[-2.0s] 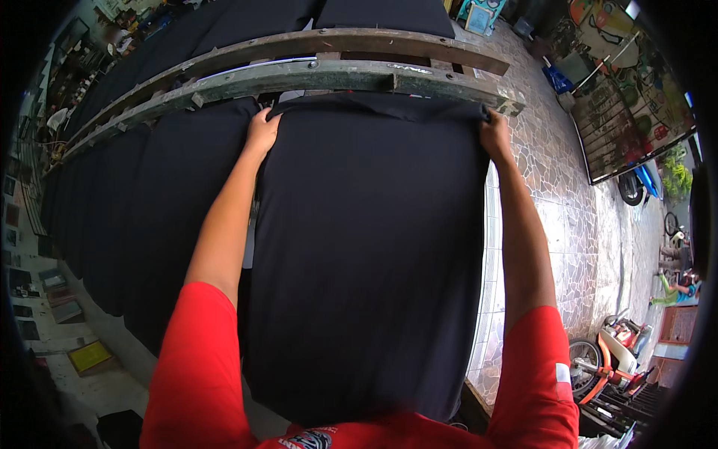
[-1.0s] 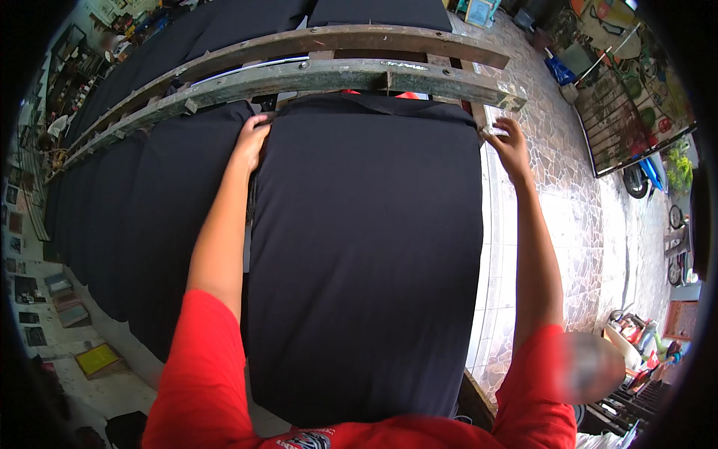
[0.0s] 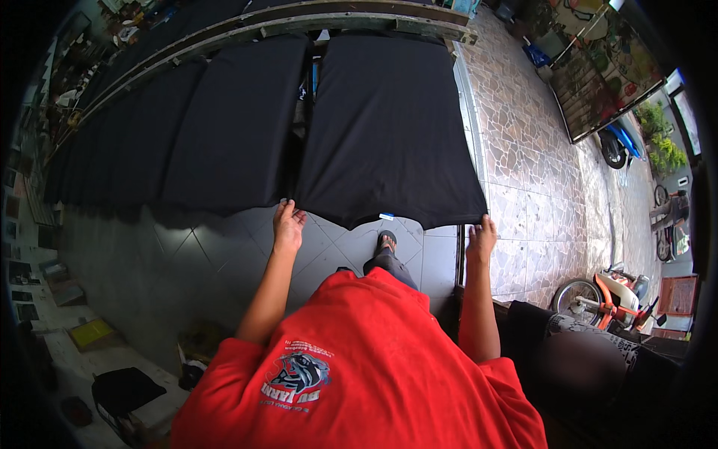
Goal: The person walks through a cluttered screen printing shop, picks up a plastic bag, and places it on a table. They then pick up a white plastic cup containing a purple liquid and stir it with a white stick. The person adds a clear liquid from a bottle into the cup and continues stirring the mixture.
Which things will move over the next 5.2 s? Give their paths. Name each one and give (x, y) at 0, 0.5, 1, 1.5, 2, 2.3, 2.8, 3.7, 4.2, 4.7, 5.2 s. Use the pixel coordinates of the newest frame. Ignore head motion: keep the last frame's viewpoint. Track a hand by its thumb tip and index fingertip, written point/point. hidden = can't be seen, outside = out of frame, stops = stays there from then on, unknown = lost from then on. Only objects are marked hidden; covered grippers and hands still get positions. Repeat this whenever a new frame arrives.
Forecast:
left hand: (291, 200)/(291, 201) (285, 201)/(288, 199) (297, 198)/(308, 195) (287, 197)/(288, 197) (332, 202)/(335, 210) (341, 221)/(337, 224) (339, 225)/(336, 228) (379, 211)/(387, 203) (379, 205)/(384, 203) (371, 243)/(382, 228) (290, 202)/(306, 206)
right hand: (487, 215)/(483, 215) (483, 220)/(480, 219) (387, 215)/(384, 218) (399, 240)/(396, 242) (434, 213)/(430, 221) (436, 229)/(438, 239) (437, 242)/(437, 252) (392, 235)/(392, 231) (385, 216)/(385, 213) (419, 234)/(413, 231) (471, 215)/(464, 216)

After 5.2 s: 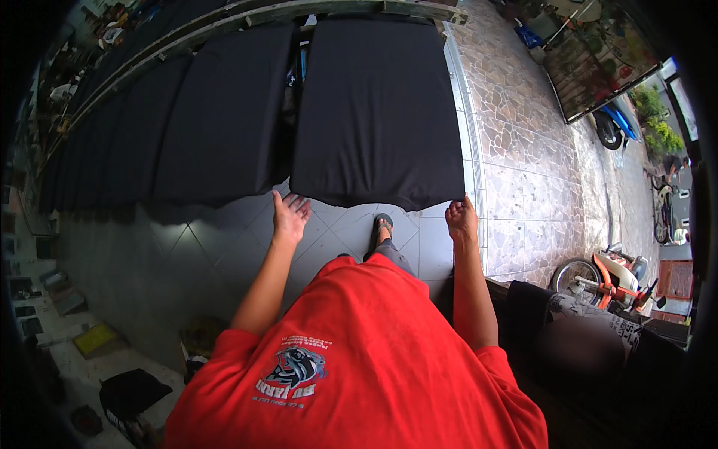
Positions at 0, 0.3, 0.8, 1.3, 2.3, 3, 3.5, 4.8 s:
black T-shirt: (377, 107) (374, 109) (372, 105) (375, 102) (375, 103) (377, 119) outside outside
left hand: (281, 189)/(298, 191) (279, 196)/(282, 196) (328, 204)/(334, 204) (348, 198)/(346, 198) (294, 179)/(302, 175) (278, 175)/(272, 172) (409, 176)/(402, 141) (366, 88)/(347, 95)
right hand: (466, 193)/(460, 195) (471, 205)/(467, 211) (430, 207)/(422, 208) (418, 201)/(416, 207) (460, 180)/(453, 179) (438, 193)/(438, 193) (480, 195)/(475, 198) (534, 114)/(536, 118)

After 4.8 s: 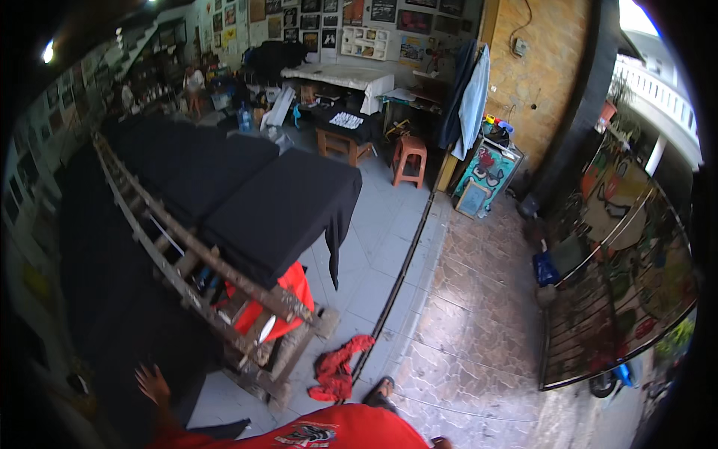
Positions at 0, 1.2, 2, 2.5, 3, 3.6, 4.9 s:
left hand: (155, 369)/(140, 365) (331, 187)/(320, 174) (314, 186)/(296, 184) (278, 187)/(263, 189) (300, 228)/(305, 244) (236, 176)/(223, 178) (255, 169)/(254, 174)
right hand: (427, 440)/(430, 442) (442, 282)/(445, 286) (389, 173)/(389, 175) (373, 172)/(375, 173) (344, 150)/(346, 151) (323, 149)/(324, 150) (293, 130)/(295, 131)

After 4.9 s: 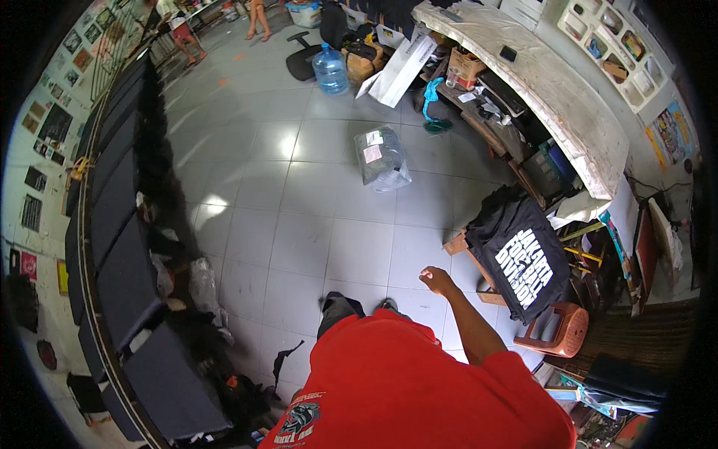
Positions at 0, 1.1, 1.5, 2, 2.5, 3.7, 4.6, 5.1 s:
clear plastic bag of dark garments: (383, 158) (383, 158) (385, 156) (376, 174) (382, 158) (497, 4) (518, 20) (518, 15)
left hand: (308, 385)/(305, 383) (344, 127)/(341, 127) (370, 132)/(365, 131) (382, 135)/(377, 142) (364, 124)/(364, 135) outside outside/(485, 4) (462, 11)/(466, 16)
right hand: (419, 279)/(422, 277) (407, 189)/(409, 195) (418, 178)/(417, 188) (408, 198)/(403, 204) (409, 171)/(406, 176) (531, 22)/(546, 31) (546, 30)/(550, 37) (518, 78)/(520, 83)

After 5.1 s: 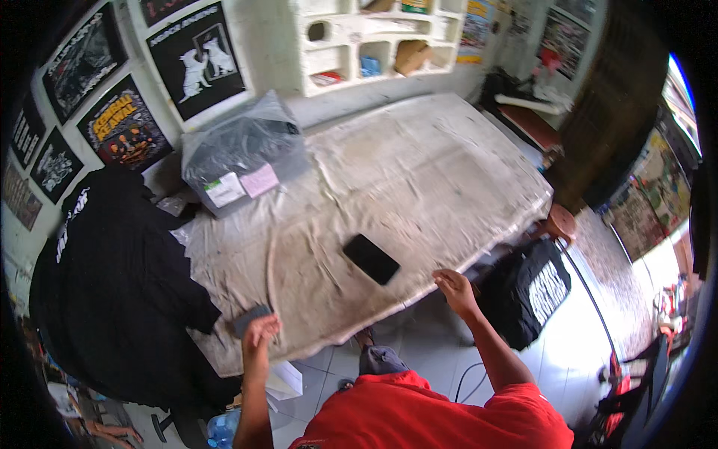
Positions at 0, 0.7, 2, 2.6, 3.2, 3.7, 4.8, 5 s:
left hand: (265, 331)/(270, 319) outside outside outside unknown
right hand: (434, 280)/(433, 275) (453, 417)/(452, 409) outside outside outside outside outside unknown

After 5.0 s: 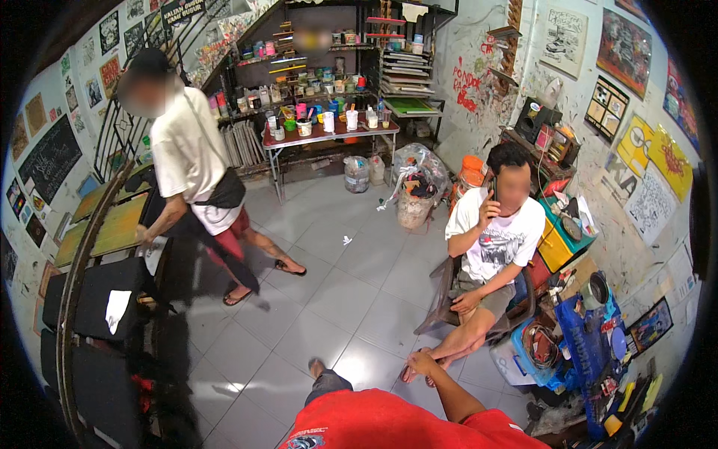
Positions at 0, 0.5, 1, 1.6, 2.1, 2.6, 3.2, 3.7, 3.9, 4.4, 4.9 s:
ink-coated stirring spatula with yellow handle: hidden (355, 112) (355, 112) (355, 112) (355, 112) (355, 112) (354, 112) (355, 112) (356, 111) (361, 106) (364, 98)
left hand: (296, 424)/(293, 426) (274, 301)/(271, 303) (310, 247)/(311, 252) (317, 220)/(315, 226) (344, 157)/(342, 160) (336, 157)/(327, 156) (336, 140)/(326, 136) (337, 136)/(326, 134) (336, 137)/(325, 134) (336, 137)/(326, 135) (336, 128)/(329, 125)
right hand: (408, 366)/(409, 368) (387, 323)/(388, 323) (397, 269)/(400, 274) (398, 205)/(400, 209) (410, 186)/(410, 189) (381, 127)/(381, 126) (359, 117)/(357, 115) (359, 116)/(358, 116) (360, 114)/(360, 115) (368, 107)/(369, 109) (377, 98)/(377, 99)

